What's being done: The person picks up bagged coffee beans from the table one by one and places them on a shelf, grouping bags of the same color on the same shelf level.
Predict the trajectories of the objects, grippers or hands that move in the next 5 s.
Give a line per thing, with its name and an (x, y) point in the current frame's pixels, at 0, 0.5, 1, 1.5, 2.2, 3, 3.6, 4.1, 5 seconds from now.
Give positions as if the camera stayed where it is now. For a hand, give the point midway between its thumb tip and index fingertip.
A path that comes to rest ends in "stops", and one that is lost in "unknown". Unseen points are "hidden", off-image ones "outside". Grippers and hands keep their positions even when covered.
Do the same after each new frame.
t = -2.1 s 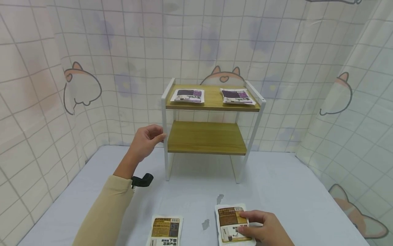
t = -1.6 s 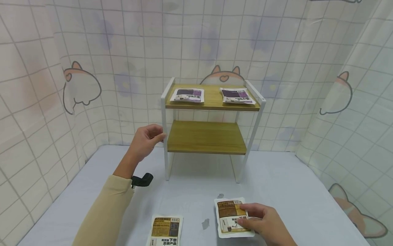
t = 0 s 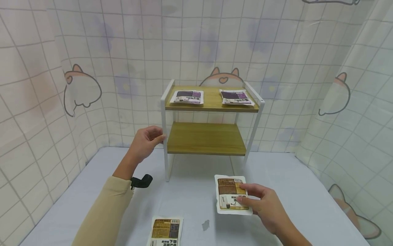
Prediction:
white and yellow-brown coffee bag: (233, 195) (231, 184) (230, 175) (231, 169) (231, 161) (230, 156) (229, 155) stops
right hand: (235, 188) (234, 180) (233, 170) (234, 163) (234, 156) (234, 152) (233, 152) (231, 154) (231, 154)

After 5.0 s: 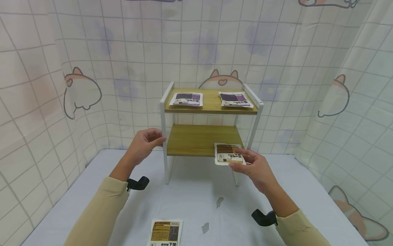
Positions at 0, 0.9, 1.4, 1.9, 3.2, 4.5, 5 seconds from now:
white and yellow-brown coffee bag: (230, 154) (229, 151) (229, 148) (228, 145) (227, 143) stops
right hand: (230, 156) (230, 154) (229, 152) (228, 150) (227, 148) (216, 164) (205, 183)

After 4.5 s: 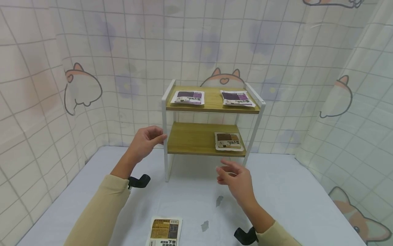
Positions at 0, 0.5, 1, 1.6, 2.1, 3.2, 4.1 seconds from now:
right hand: (217, 163) (205, 181) (193, 198) (181, 217) (175, 223) (171, 226) (171, 227)

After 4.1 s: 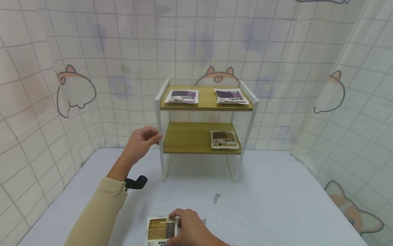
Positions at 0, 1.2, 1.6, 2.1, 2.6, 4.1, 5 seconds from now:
white and yellow-brown coffee bag: (162, 236) (161, 236) (160, 236) (160, 236) (160, 236) (159, 234) (163, 220)
right hand: (169, 227) (170, 226) (170, 227) (168, 229) (167, 230) (167, 231) (170, 218)

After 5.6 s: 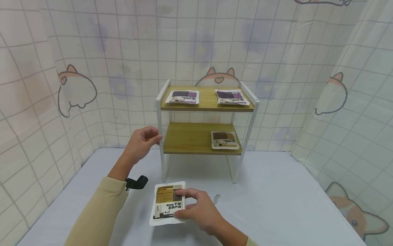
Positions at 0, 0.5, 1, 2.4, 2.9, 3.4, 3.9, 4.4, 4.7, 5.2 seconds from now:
white and yellow-brown coffee bag: (169, 203) (173, 188) (176, 176) (179, 159) (180, 154) (181, 150) (182, 148) (182, 148) (182, 147) (183, 144)
right hand: (175, 201) (179, 187) (182, 176) (185, 159) (186, 156) (187, 152) (187, 149) (184, 152) stops

